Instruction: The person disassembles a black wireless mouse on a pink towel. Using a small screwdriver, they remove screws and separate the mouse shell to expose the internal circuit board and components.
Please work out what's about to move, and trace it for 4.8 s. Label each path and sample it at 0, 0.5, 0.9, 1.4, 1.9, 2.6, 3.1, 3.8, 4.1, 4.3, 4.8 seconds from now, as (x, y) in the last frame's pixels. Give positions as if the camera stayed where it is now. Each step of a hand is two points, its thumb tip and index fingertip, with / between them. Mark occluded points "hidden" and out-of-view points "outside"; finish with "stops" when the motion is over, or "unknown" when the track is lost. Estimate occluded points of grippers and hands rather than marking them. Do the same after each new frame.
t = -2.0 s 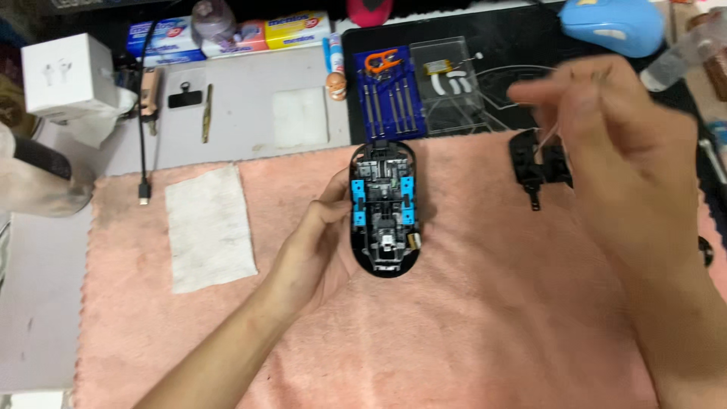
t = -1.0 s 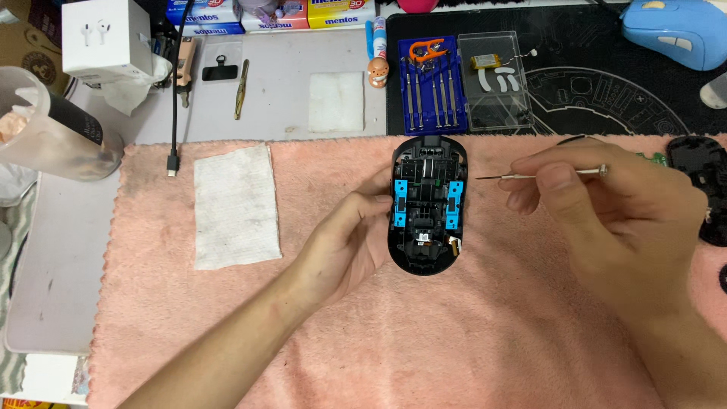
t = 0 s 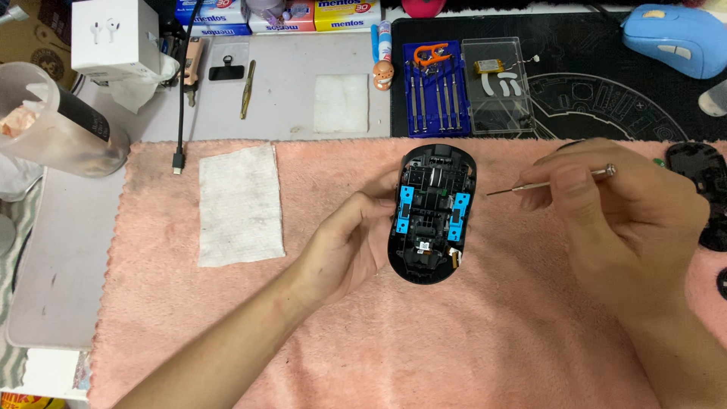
black wireless mouse shell: (432, 214) (439, 225) (438, 223) (435, 224) (433, 222) (437, 223) (431, 224) (426, 230) (442, 233) (451, 228) (462, 232)
small silver screwdriver: (551, 183) (532, 194) (523, 195) (520, 195) (517, 192) (515, 187) (508, 191) (508, 207) (520, 198) (522, 192) (514, 188)
left hand: (395, 205)/(433, 169) (408, 215)/(438, 189) (407, 212)/(437, 173) (408, 210)/(428, 193) (406, 207)/(434, 173) (416, 212)/(436, 168) (411, 210)/(430, 167) (411, 208)/(431, 182) (425, 214)/(447, 179) (435, 222)/(450, 171) (454, 245)/(451, 173)
right hand: (564, 161)/(535, 184) (516, 184)/(515, 189) (505, 187)/(505, 187) (503, 188)/(500, 187) (504, 180)/(497, 183) (501, 179)/(504, 195) (493, 190)/(498, 192) (503, 206)/(491, 211) (506, 200)/(512, 212) (507, 192)/(512, 192) (498, 194)/(515, 206)

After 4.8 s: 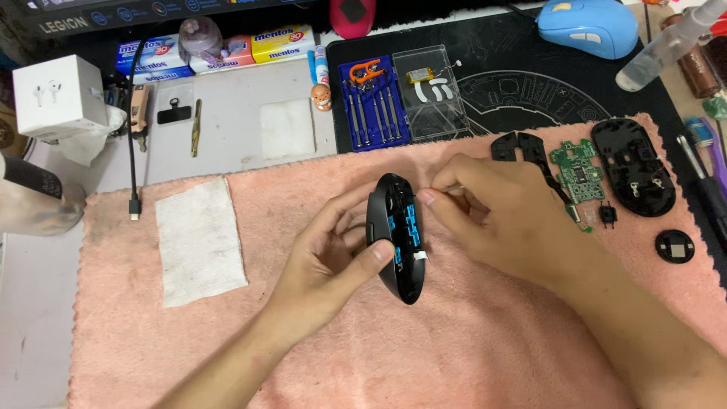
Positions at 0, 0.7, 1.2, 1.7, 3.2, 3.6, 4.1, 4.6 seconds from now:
black wireless mouse shell: (396, 237) (393, 237) (392, 236) (393, 235) (370, 247) (382, 274) (382, 277) (381, 282)
small silver screwdriver: (438, 190) (435, 189) (429, 192) (432, 188) (485, 165) (435, 218) (425, 227) (422, 232)
left hand: (388, 252)/(380, 183) (382, 247)/(379, 183) (380, 244)/(382, 182) (379, 242)/(381, 183) (349, 216)/(393, 191) (370, 247)/(396, 231) (371, 249)/(401, 235) (375, 255)/(407, 224)
right hand: (426, 197)/(442, 206) (428, 192)/(435, 189) (420, 195)/(415, 192) (435, 196)/(415, 177) (469, 164)/(455, 169) (418, 231)/(414, 215) (406, 238)/(407, 226) (405, 250)/(402, 227)

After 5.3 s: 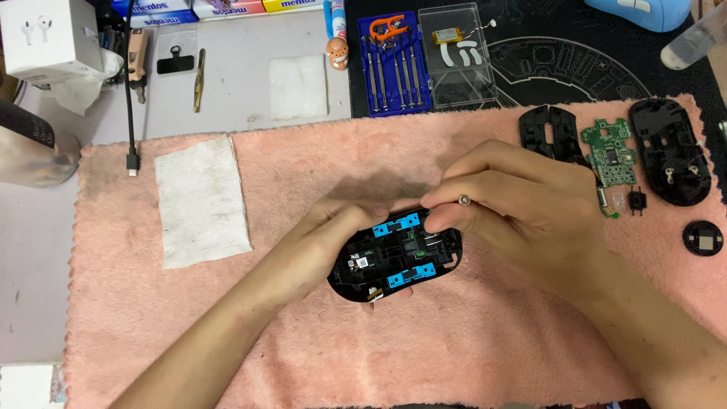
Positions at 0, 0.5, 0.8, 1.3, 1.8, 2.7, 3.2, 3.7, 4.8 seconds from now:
black wireless mouse shell: (395, 254) (396, 256) (396, 256) (394, 252) (398, 252) (399, 254) (401, 252) (400, 251) (388, 200)
small silver screwdriver: (449, 206) (450, 205) (449, 203) (443, 194) (443, 198) (438, 200) (433, 190) (450, 178) (523, 111)
left hand: (380, 211)/(430, 203) (390, 229)/(429, 206) (389, 228)/(429, 205) (388, 224)/(423, 204) (397, 236)/(430, 201) (400, 252)/(431, 198) (402, 248)/(431, 200) (402, 249)/(428, 199) (377, 197)/(421, 194)
right hand: (424, 216)/(426, 201) (426, 206)/(427, 202) (428, 205)/(427, 200) (426, 201)/(460, 174) (427, 204)/(451, 201) (441, 190)/(427, 184) (430, 189)/(415, 165) (458, 179)/(447, 125) (529, 108)/(547, 49)

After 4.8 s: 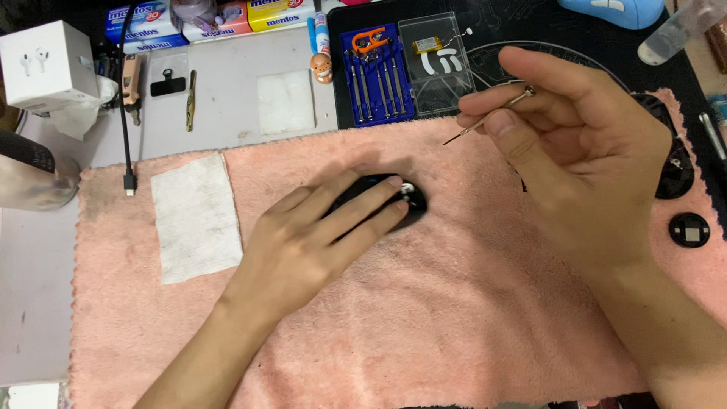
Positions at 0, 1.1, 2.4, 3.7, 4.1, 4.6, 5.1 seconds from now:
black wireless mouse shell: (369, 208) (328, 173) (332, 183) (358, 199) (370, 215) stops
small silver screwdriver: (488, 117) hidden hidden hidden (442, 143) (451, 146) (448, 145)
left hand: (359, 205)/(399, 201) (324, 171)/(311, 144) (327, 180)/(315, 152) (356, 201)/(348, 154) (367, 222)/(373, 172) (340, 185)/(372, 174) (340, 183)/(373, 177)
right hand: (494, 114)/(505, 58) (397, 205)/(388, 201) (477, 87)/(465, 84) (490, 68)/(437, 33) (440, 133)/(464, 130) (466, 124)/(473, 121) (459, 123)/(471, 126)

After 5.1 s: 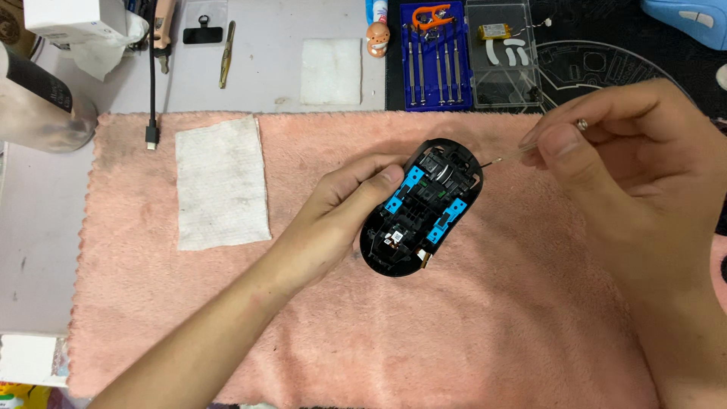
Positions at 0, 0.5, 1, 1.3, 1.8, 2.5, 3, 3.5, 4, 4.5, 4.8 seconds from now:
black wireless mouse shell: (421, 208) (419, 210) (420, 194) (378, 166) (410, 193) (412, 207) stops
small silver screwdriver: (532, 145) (547, 143) (562, 159) (593, 142) (513, 172) (495, 185) (489, 189) (477, 191) stops
left hand: (399, 170)/(431, 168) (400, 175)/(427, 170) (395, 184)/(425, 157) (391, 204)/(385, 114) (407, 233)/(416, 151) (412, 246)/(432, 170) (410, 246)/(431, 171) (419, 250)/(430, 170) stops
right hand: (551, 123)/(565, 128) (570, 111)/(596, 117) (596, 115)/(600, 125) (640, 97)/(630, 103) (527, 159)/(525, 155) (481, 183)/(501, 178) (473, 190)/(492, 182) (466, 192)/(480, 186) (469, 196)/(483, 186) (474, 193)/(489, 186) (472, 193)/(481, 187)

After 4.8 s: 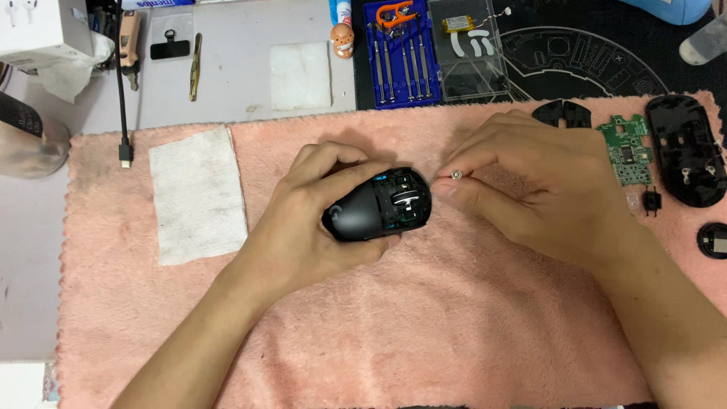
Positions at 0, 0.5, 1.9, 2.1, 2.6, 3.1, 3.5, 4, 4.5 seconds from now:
small silver screwdriver: (444, 178) (437, 175) (437, 171) (433, 174) (421, 176) (432, 171) (456, 143) (461, 165) (465, 183)
right hand: (436, 186)/(443, 178) (426, 180)/(437, 178) (430, 160)/(433, 144) (428, 165)/(427, 152) (418, 181)/(417, 163) (453, 170)/(412, 149) (458, 156)/(436, 99) (429, 192)/(426, 188) (456, 158)/(456, 151)

